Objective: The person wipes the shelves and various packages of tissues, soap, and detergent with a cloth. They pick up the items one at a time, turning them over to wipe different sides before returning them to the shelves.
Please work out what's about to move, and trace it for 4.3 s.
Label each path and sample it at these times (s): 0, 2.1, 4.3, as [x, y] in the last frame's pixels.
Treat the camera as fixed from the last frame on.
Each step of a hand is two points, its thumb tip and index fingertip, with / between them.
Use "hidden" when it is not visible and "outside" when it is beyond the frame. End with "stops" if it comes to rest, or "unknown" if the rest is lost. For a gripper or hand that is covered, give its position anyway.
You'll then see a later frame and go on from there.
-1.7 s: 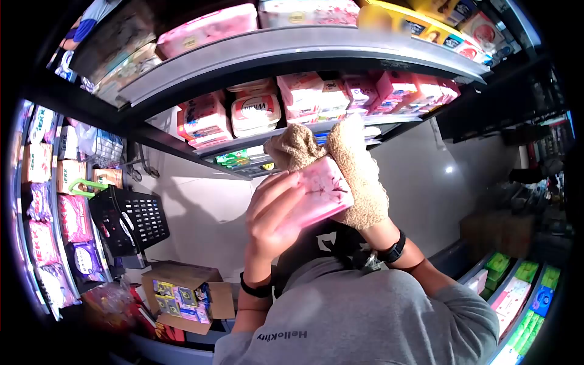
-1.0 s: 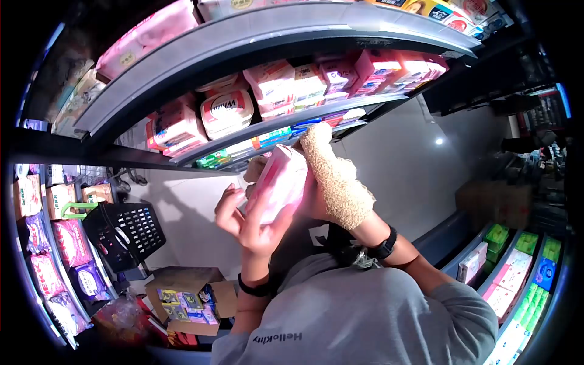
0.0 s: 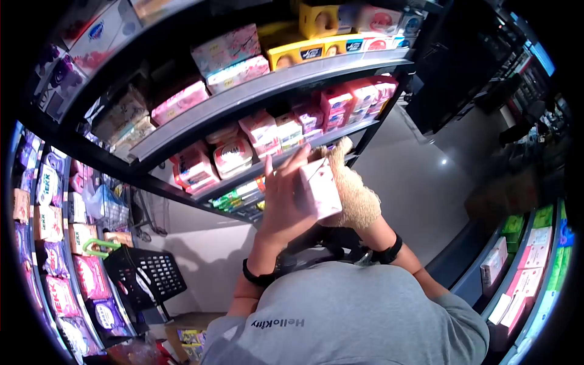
tan cleaning cloth: [352, 192] [285, 201] [346, 130]
pink cherry blossom soap pack: [320, 189] [235, 198] [170, 81]
left hand: [331, 198]/[306, 158] [265, 213]/[203, 185] [162, 100]/[154, 68]
right hand: [311, 197]/[312, 169] [246, 204]/[229, 172] [335, 121]/[346, 92]

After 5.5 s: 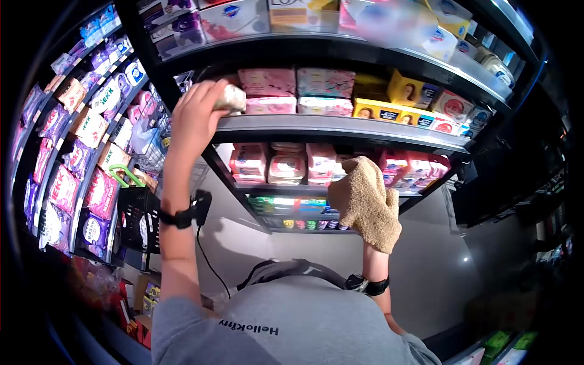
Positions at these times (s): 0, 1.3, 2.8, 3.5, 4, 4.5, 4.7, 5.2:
tan cleaning cloth: [365, 201] [398, 231] [397, 211] [397, 210] [404, 214] [382, 203] [385, 200] [349, 234]
cream Gardenia soap pack: [226, 98] [387, 237] [352, 190] [371, 173] [421, 201] [375, 196] [366, 200] [334, 222]
left hand: [222, 109]/[225, 80] [382, 215]/[381, 190] [320, 190]/[328, 174] [339, 170]/[349, 158] [406, 228]/[394, 177] [367, 232]/[360, 194] [357, 231]/[351, 197] [333, 260]/[333, 194]
right hand: [391, 188]/[371, 166] [386, 236]/[386, 217] [378, 203]/[382, 194] [405, 226]/[404, 209] [386, 201]/[391, 183] [373, 224]/[370, 210] [370, 226]/[367, 212] [339, 226]/[341, 189]

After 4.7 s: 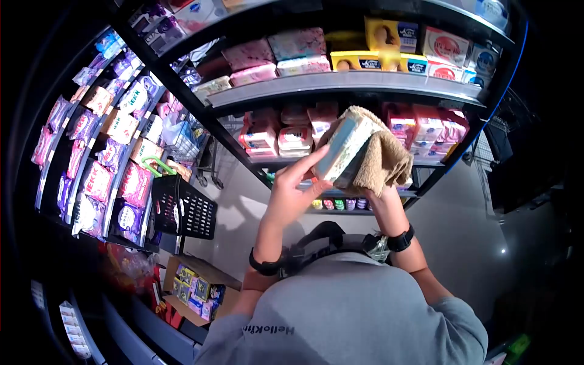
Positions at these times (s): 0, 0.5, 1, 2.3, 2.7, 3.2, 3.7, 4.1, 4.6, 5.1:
tan cleaning cloth: [379, 155] [334, 191] [303, 195] [386, 143] [389, 129] [366, 161] [372, 159] [331, 141] [297, 143] [287, 145]
cream Gardenia soap pack: [343, 148] [307, 172] [257, 187] [366, 153] [357, 150] [326, 152] [310, 136] [263, 111] [241, 125] [245, 147]
left hand: [332, 181]/[323, 144] [314, 218]/[293, 138] [290, 217]/[238, 168] [371, 188]/[369, 154] [368, 188]/[365, 139] [327, 190]/[307, 134] [299, 161]/[283, 129] [248, 121]/[244, 105] [243, 135]/[235, 117] [253, 145]/[252, 135]
right hand: [363, 184]/[359, 169] [319, 180]/[326, 144] [281, 219]/[278, 159] [379, 136]/[360, 122] [392, 135]/[369, 115] [367, 148]/[359, 126] [366, 152]/[367, 130] [320, 130]/[323, 109] [276, 138]/[287, 110] [275, 149]/[281, 125]

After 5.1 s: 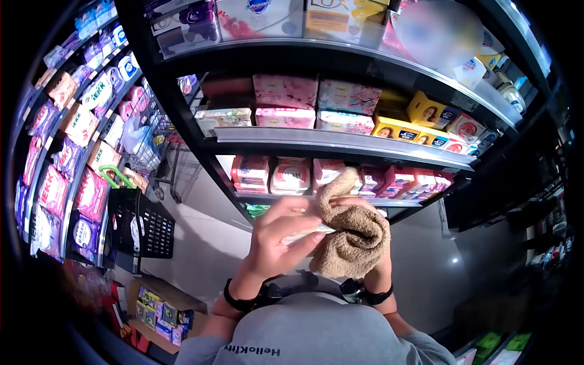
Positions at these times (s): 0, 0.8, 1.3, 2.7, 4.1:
tan cleaning cloth: [351, 230] [314, 235] [287, 256] [291, 240] [324, 185]
cream Gardenia soap pack: [308, 232] [280, 236] [258, 229] [259, 204] [215, 143]
left hand: [321, 232]/[317, 218] [270, 230]/[271, 224] [226, 236]/[232, 219] [264, 218]/[249, 188] [212, 163]/[206, 120]
right hand: [337, 233]/[341, 203] [290, 235]/[287, 201] [274, 231]/[267, 208] [274, 233]/[277, 215] [355, 180]/[330, 159]

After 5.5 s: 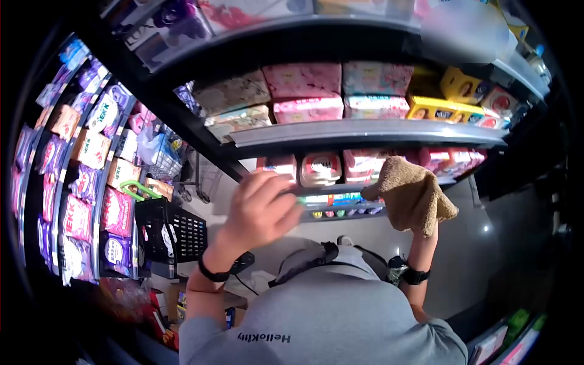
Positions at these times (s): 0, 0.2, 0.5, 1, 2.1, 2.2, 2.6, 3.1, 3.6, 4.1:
tan cleaning cloth: [411, 194] [393, 211] [401, 233] [403, 242] [429, 244] [431, 249] [447, 266] [488, 269] [476, 299] [479, 291]
pink OMO soap pack: [361, 162] [361, 162] [361, 162] [355, 161] [442, 267] [445, 277] [469, 303] [491, 313] [495, 321] [487, 332]
left hand: [293, 194]/[286, 189] [321, 190]/[320, 177] [353, 175]/[341, 148] [361, 171]/[349, 158] [418, 266]/[422, 248] [424, 273]/[425, 255] [437, 294]/[457, 286] [460, 298]/[474, 291] [479, 308]/[475, 274] [459, 341]/[463, 261]
right hand: [413, 182]/[410, 174] [408, 201]/[401, 187] [407, 228]/[406, 212] [416, 236]/[414, 223] [424, 241]/[423, 221] [429, 249]/[426, 227] [436, 275]/[440, 244] [481, 272]/[491, 247] [455, 318]/[482, 282] [477, 301]/[482, 264]

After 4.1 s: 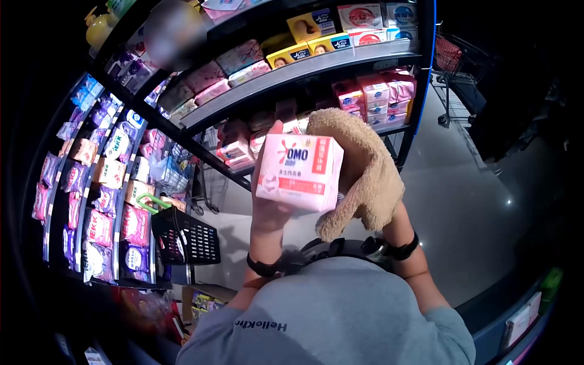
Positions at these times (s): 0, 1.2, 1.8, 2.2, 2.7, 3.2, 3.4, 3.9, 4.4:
tan cleaning cloth: [367, 173] [479, 205] [472, 226] [440, 198] [393, 166] [309, 174] [289, 192] [345, 197] [355, 165]
pink OMO soap pack: [299, 172] [463, 198] [452, 205] [403, 180] [342, 160] [251, 168] [235, 180] [290, 172] [274, 189]
left hand: [281, 201]/[277, 125] [435, 232]/[453, 154] [420, 233]/[447, 167] [397, 193]/[395, 153] [349, 180]/[328, 142] [264, 181]/[248, 160] [257, 186]/[234, 174] [308, 185]/[286, 172] [306, 207]/[266, 170]
right hand: [361, 183]/[349, 138] [471, 192]/[470, 173] [455, 206]/[466, 191] [420, 183]/[425, 168] [380, 165]/[379, 136] [286, 175]/[287, 155] [272, 190]/[274, 172] [327, 189]/[332, 173] [391, 145]/[369, 136]

